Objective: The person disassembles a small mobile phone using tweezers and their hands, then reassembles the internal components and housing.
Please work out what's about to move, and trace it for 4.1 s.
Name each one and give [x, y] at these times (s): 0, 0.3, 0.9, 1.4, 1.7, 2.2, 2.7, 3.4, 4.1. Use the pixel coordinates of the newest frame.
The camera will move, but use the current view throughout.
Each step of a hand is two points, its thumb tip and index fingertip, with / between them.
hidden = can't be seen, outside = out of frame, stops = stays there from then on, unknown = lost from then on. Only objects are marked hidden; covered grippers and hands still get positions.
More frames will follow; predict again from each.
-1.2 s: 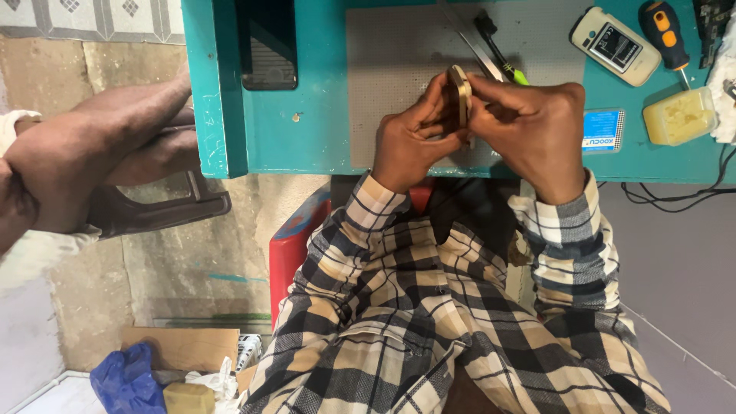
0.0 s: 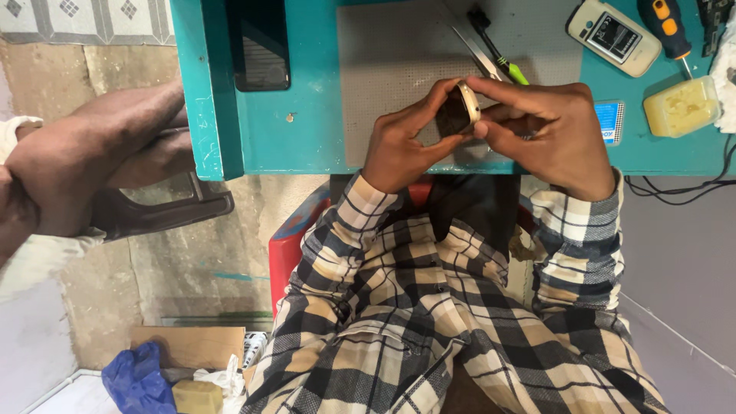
small gold mobile phone: [462, 108] [462, 111] [459, 118] [457, 132] [455, 131] [453, 133] [455, 131] [460, 126] [443, 105]
left hand: [465, 141]/[454, 74] [470, 151]/[455, 75] [461, 145]/[448, 76] [463, 150]/[455, 80] [459, 146]/[455, 81] [458, 144]/[450, 80] [456, 138]/[446, 77] [461, 143]/[448, 82] [447, 106]/[434, 59]
right hand: [481, 127]/[475, 80] [481, 115]/[477, 82] [466, 123]/[456, 80] [464, 127]/[458, 82] [464, 123]/[458, 84] [460, 127]/[454, 86] [463, 114]/[455, 78] [464, 125]/[457, 90] [451, 141]/[453, 84]

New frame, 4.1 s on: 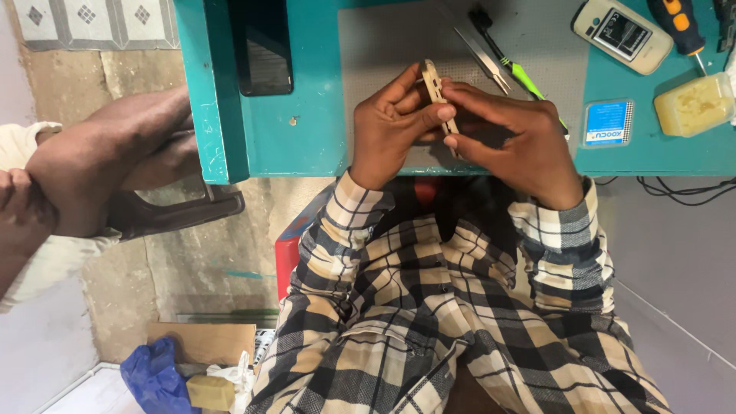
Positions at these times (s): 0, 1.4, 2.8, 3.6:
left hand: [445, 107]/[432, 60] [449, 126]/[427, 68] [445, 107]/[442, 65] [432, 81]/[441, 76]
right hand: [448, 141]/[448, 85] [451, 106]/[452, 73] [447, 80]/[439, 56] [424, 57]/[429, 54]

